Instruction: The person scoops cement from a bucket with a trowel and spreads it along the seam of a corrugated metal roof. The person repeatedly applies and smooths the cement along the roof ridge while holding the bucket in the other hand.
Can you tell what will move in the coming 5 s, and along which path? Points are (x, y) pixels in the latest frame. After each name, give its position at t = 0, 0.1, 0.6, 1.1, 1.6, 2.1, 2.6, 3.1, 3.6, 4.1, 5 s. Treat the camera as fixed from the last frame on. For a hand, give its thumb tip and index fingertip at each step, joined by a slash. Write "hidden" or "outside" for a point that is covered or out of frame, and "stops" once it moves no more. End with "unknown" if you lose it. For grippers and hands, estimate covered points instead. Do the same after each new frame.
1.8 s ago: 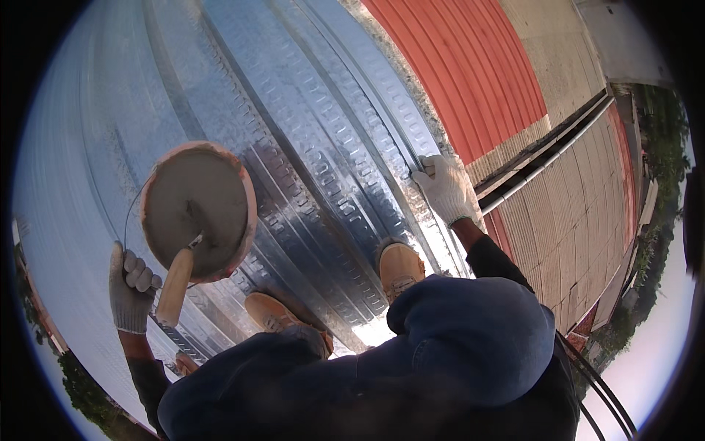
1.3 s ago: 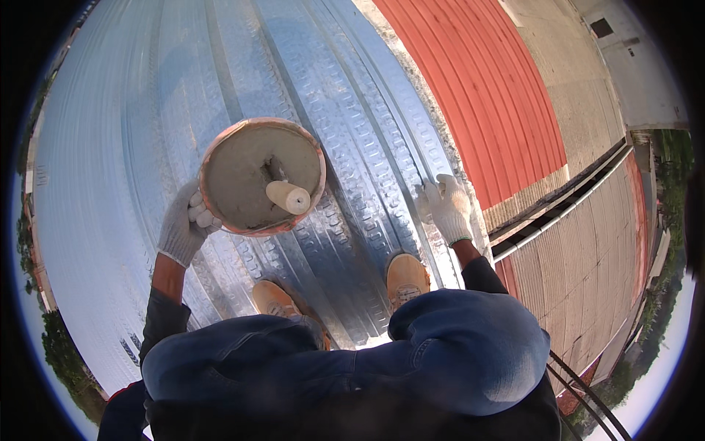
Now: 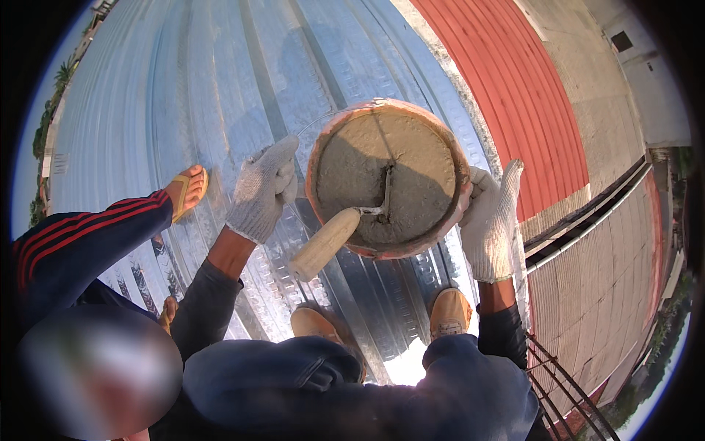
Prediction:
pink bucket of wet cement: (388, 179) (400, 176) (414, 168) (418, 170) (417, 168) (412, 165) (391, 168) (397, 171) (396, 178) stops
wooden-handled trowel: (372, 211) (387, 208) (390, 214) (443, 247) (509, 211) (466, 222) (505, 209) (496, 136) (485, 128) (483, 142) (490, 158)
left hand: (275, 145)/(285, 156) (309, 135)/(316, 147) (351, 136)/(358, 147) (352, 125)/(361, 136) (351, 123)/(367, 136) (336, 122)/(345, 131) (315, 129)/(325, 134) (317, 127)/(329, 134) (313, 134)/(327, 140) (305, 137)/(320, 143) (312, 134)/(326, 139)
right hand: (495, 164)/(456, 173) (528, 170)/(478, 174) (355, 289)/(386, 238) (503, 291)/(480, 252) (537, 246)/(560, 232) (482, 230)/(491, 240) (516, 246)/(511, 244) (493, 165)/(500, 160) (493, 143)/(501, 144) (490, 149)/(496, 160) (497, 172)/(505, 175)

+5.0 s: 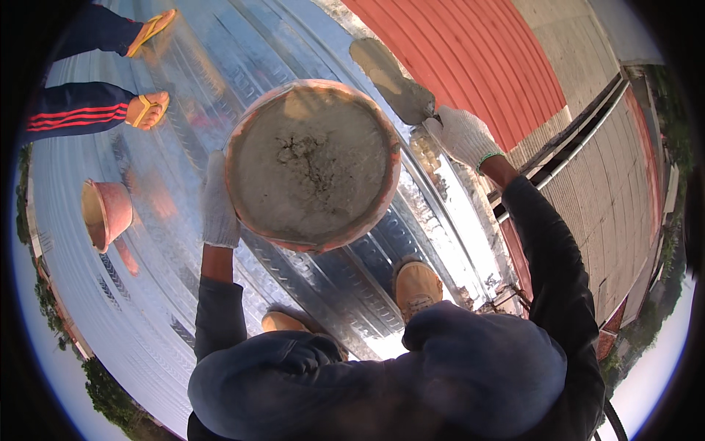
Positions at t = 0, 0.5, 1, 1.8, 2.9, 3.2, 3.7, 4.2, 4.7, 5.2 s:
pink bucket of wet cement: (312, 165) (322, 156) (323, 169) (317, 167) (310, 184) (308, 190) (310, 187) (303, 180) (304, 176) (305, 174)
wooden-handled trowel: (420, 108) (456, 104) (366, 196) (437, 106) (444, 114) (407, 69) (401, 72) (430, 99) (430, 94) (445, 141)
left hand: (212, 156)/(231, 152) (228, 155)/(244, 149) (240, 181)/(255, 171) (231, 186)/(242, 176) (218, 209)/(231, 197) (214, 212)/(231, 200) (213, 209)/(232, 195) (215, 204)/(229, 189) (218, 195)/(233, 183) (222, 195)/(234, 184)
right hand: (430, 123)/(443, 122) (481, 162)/(494, 152) (391, 213)/(416, 226) (434, 148)/(446, 140) (462, 114)/(477, 111) (426, 69)/(435, 64) (419, 74)/(434, 75) (462, 112)/(472, 134) (450, 102)/(462, 107) (462, 149)/(476, 155)

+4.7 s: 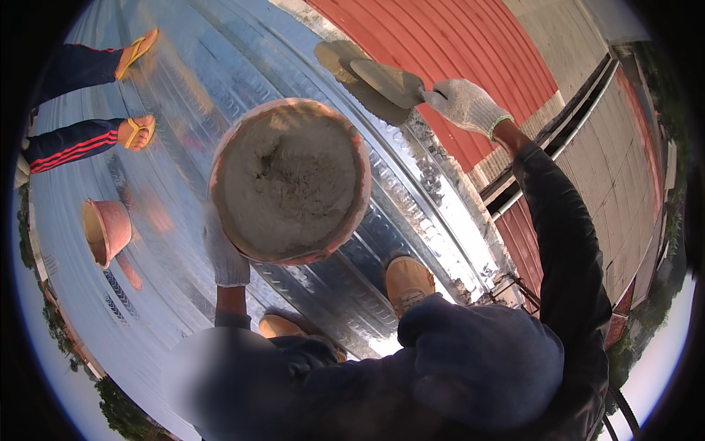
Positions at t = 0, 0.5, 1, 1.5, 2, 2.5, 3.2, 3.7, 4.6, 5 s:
pink bucket of wet cement: (290, 181) (291, 179) (297, 170) (308, 166) (301, 165) (303, 165) (289, 166) (286, 180) stops
wooden-handled trowel: (409, 90) (428, 135) (459, 151) (343, 128) (369, 181) (489, 168) (456, 156) (410, 98) (454, 138) (439, 136)
left hand: (209, 205)/(223, 192) (213, 204)/(224, 193) (219, 193)/(233, 183) (224, 186)/(241, 177) (222, 186)/(238, 177) (219, 185)/(236, 177) (213, 192)/(224, 178) (205, 206)/(218, 192) stops
right hand: (429, 96)/(443, 100) (446, 142)/(461, 148) (480, 178)/(492, 177) (374, 170)/(370, 145) (411, 203)/(418, 205) (491, 203)/(502, 205) (475, 169)/(488, 165) (429, 102)/(442, 99) (471, 154)/(479, 156) (458, 139)/(469, 155)

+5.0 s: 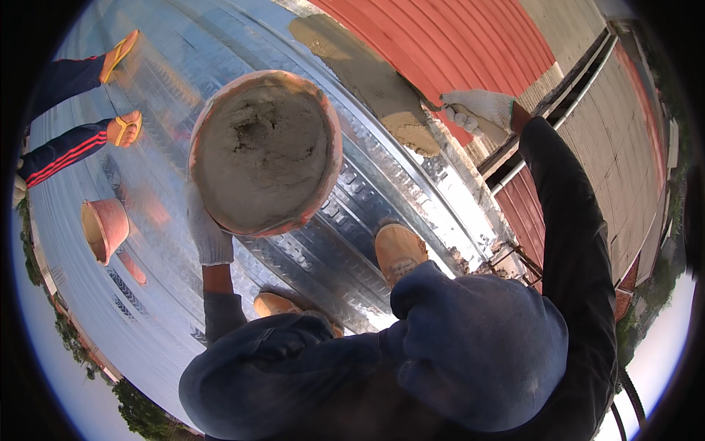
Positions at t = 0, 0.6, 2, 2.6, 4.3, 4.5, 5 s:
pink bucket of wet cement: (266, 153) (263, 151) (278, 147) (282, 151) (284, 165) stops
wooden-handled trowel: (421, 99) (433, 122) (317, 122) (359, 70) (401, 78) (371, 55) (353, 23)
left hand: (188, 189)/(201, 173) (193, 185)/(204, 170) (204, 172)/(222, 162) (205, 182)/(219, 172) (198, 205)/(214, 192) (200, 202)/(212, 192) (201, 207)/(218, 195)
right hand: (442, 100)/(454, 117) (456, 132)/(472, 135) (338, 130)/(368, 121) (395, 97)/(404, 95) (417, 81)/(438, 78) (388, 56)/(407, 54) (367, 26)/(385, 20)

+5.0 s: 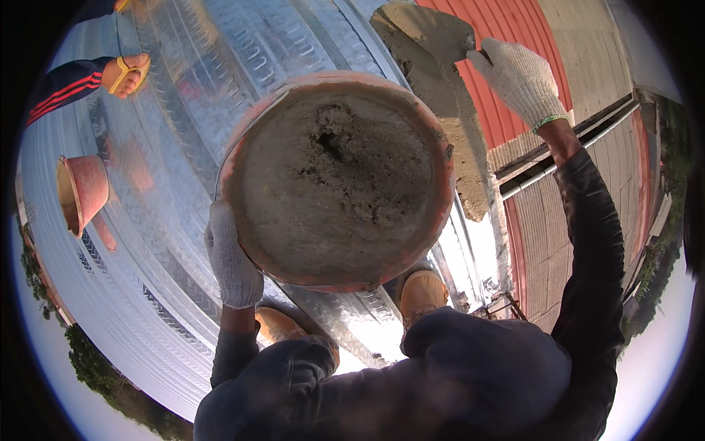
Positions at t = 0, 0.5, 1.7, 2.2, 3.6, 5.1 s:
pink bucket of wet cement: (335, 182) (335, 179) (334, 177) (333, 184) (308, 152) (319, 172)
wooden-handled trowel: (454, 42) (460, 78) (467, 103) (423, 25) (509, 221) (463, 256)
left hand: (213, 212)/(235, 197) (217, 204)/(238, 192) (221, 207)/(235, 190) (212, 211)/(233, 190) (203, 166)/(223, 153) (226, 175)/(241, 156)
right hand: (470, 55)/(487, 55) (483, 92)/(499, 95) (491, 116)/(507, 120) (441, 32)/(462, 40) (519, 249)/(526, 246) (479, 320)/(482, 267)

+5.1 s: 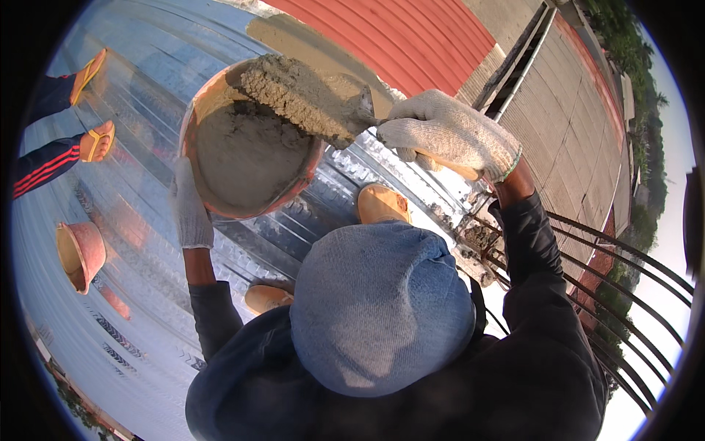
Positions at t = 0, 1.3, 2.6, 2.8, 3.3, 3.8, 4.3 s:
pink bucket of wet cement: (251, 141) (241, 145) (228, 151) stops
wooden-handled trowel: (347, 111) (427, 155) (432, 117) (447, 135) (437, 131) (452, 153) (470, 165)
left hand: (185, 160)/(195, 153) (175, 169)/(184, 161) (167, 175)/(175, 169) stops
right hand: (395, 152)/(386, 125) (438, 171)/(446, 180) (449, 118)/(462, 117) (461, 138)/(474, 138) (452, 137)/(464, 139) (469, 154)/(481, 155) (488, 165)/(497, 163)

